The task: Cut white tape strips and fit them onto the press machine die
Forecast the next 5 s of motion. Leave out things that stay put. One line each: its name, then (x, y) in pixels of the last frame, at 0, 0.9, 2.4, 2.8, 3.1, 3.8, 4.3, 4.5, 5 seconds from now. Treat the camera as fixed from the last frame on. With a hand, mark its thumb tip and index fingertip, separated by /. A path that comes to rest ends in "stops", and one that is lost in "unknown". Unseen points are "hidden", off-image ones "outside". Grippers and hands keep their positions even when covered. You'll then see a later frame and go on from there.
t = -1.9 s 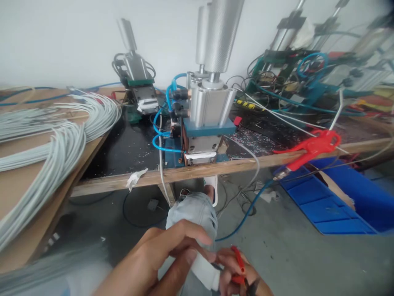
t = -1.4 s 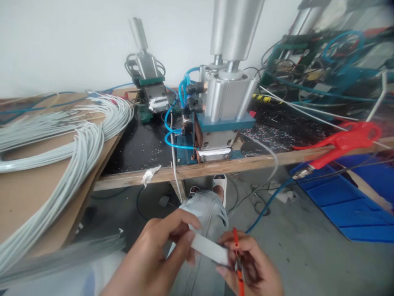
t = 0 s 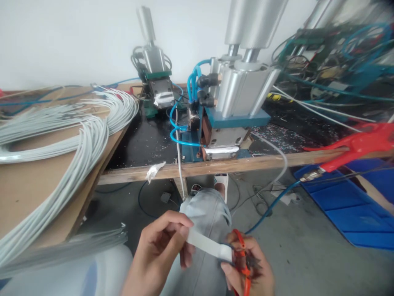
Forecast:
red-handled scissors: hidden (245, 281) (231, 268) (229, 260) (227, 258) (222, 268) (218, 276) (222, 273) (240, 266)
small roll of white tape: hidden hidden hidden hidden hidden (198, 285) outside outside (229, 289)
white tape strip: (203, 242) hidden hidden hidden hidden hidden hidden hidden (222, 265)
left hand: (189, 225)/(192, 233) (207, 275)/(215, 289) (206, 270)/(221, 273) (199, 258)/(212, 266) (202, 258)/(211, 265) (195, 255)/(207, 262) (195, 257)/(203, 259) (195, 262)/(206, 265) (207, 251)/(215, 258)

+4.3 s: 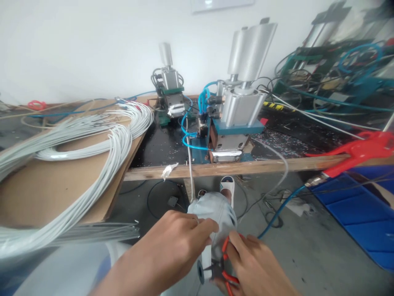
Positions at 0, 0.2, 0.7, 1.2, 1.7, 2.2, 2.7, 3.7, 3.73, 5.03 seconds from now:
red-handled scissors: (224, 266) (227, 264) (245, 261) (250, 259) (246, 271) (249, 279) (241, 264) (237, 278) (237, 278) (234, 232)
small roll of white tape: (203, 271) (210, 269) (232, 264) (225, 254) (225, 256) (225, 265) (221, 238) (216, 244) (215, 244) (201, 246)
white tape strip: hidden hidden (226, 247) (216, 236) (217, 241) (212, 247) (208, 235) (200, 247) (200, 247) (196, 232)
left hand: (204, 237)/(210, 241) (204, 240)/(213, 245) (214, 235)/(221, 241) (207, 227)/(214, 228) (207, 231)/(215, 231) (200, 228)/(204, 235) (185, 235)/(198, 232) (184, 249)/(187, 252) (184, 249)/(187, 252) (183, 228)/(196, 218)
right hand: (218, 275)/(228, 256) (223, 289)/(230, 252) outside/(237, 228) (236, 275)/(247, 229) (219, 272)/(240, 267) (224, 268)/(240, 278) (225, 253)/(224, 255) (224, 268)/(220, 261) (225, 269)/(221, 262) (235, 232)/(242, 230)

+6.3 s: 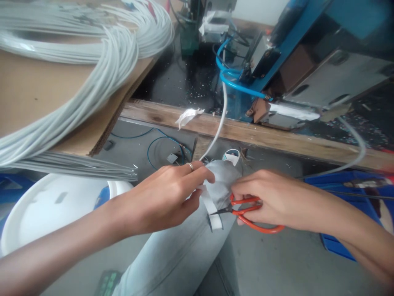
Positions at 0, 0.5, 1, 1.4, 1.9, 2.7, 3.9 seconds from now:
red-handled scissors: (243, 211) (242, 218) (240, 234) (236, 244) (219, 242) (212, 243) (215, 245)
white tape strip: (207, 200) (208, 198) (218, 189) (242, 193) (243, 194) (241, 192) (247, 199)
left hand: (196, 190)/(212, 183) (196, 187)/(211, 181) (214, 191)/(224, 193) (243, 190)/(245, 195) (246, 190)/(244, 191) (242, 190)/(245, 189) (245, 195)/(248, 195)
right hand: (243, 207)/(253, 214) (237, 220)/(249, 219) (228, 230)/(240, 231) (224, 236)/(239, 249) (223, 233)/(230, 246) (219, 235)/(226, 248) (213, 239)/(231, 241)

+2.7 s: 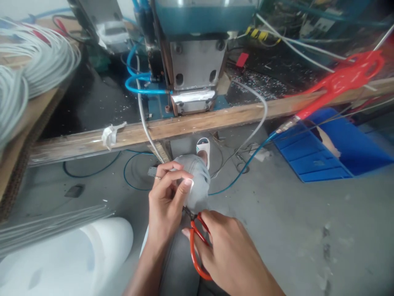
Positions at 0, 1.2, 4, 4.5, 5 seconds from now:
red-handled scissors: (197, 237) (201, 237) (92, 99) stops
small roll of white tape: hidden hidden hidden (51, 124) (5, 43)
white tape strip: (189, 183) (196, 186) (50, 215) (101, 208) (168, 198)
left hand: (189, 180)/(191, 179) (194, 184)/(196, 183) (22, 220)/(64, 204) unknown
right hand: (191, 229)/(201, 236) (187, 235)/(205, 228) unknown

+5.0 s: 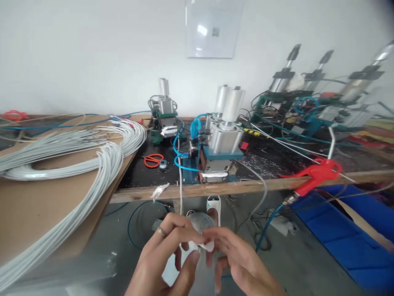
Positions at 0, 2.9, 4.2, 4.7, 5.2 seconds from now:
white tape strip: (207, 245) hidden (218, 247) (220, 240) (224, 192)

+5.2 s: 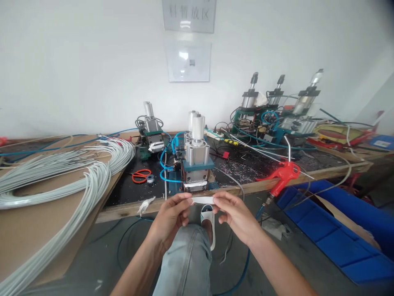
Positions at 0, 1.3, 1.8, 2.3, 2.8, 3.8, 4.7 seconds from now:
white tape strip: (203, 200) (196, 187) (196, 186) (197, 187) (196, 186) (196, 183) (198, 183)
left hand: (195, 201)/(192, 197) (188, 186)/(183, 189) (185, 184)/(183, 188) (185, 184)/(181, 188) (184, 185)/(183, 186) (190, 183)/(185, 185) (191, 180)/(179, 180)
right hand: (214, 200)/(213, 200) (204, 184)/(212, 184) (206, 182)/(211, 183) (207, 180)/(212, 182) (208, 181)/(210, 182) (204, 182)/(215, 183) (203, 180)/(213, 183)

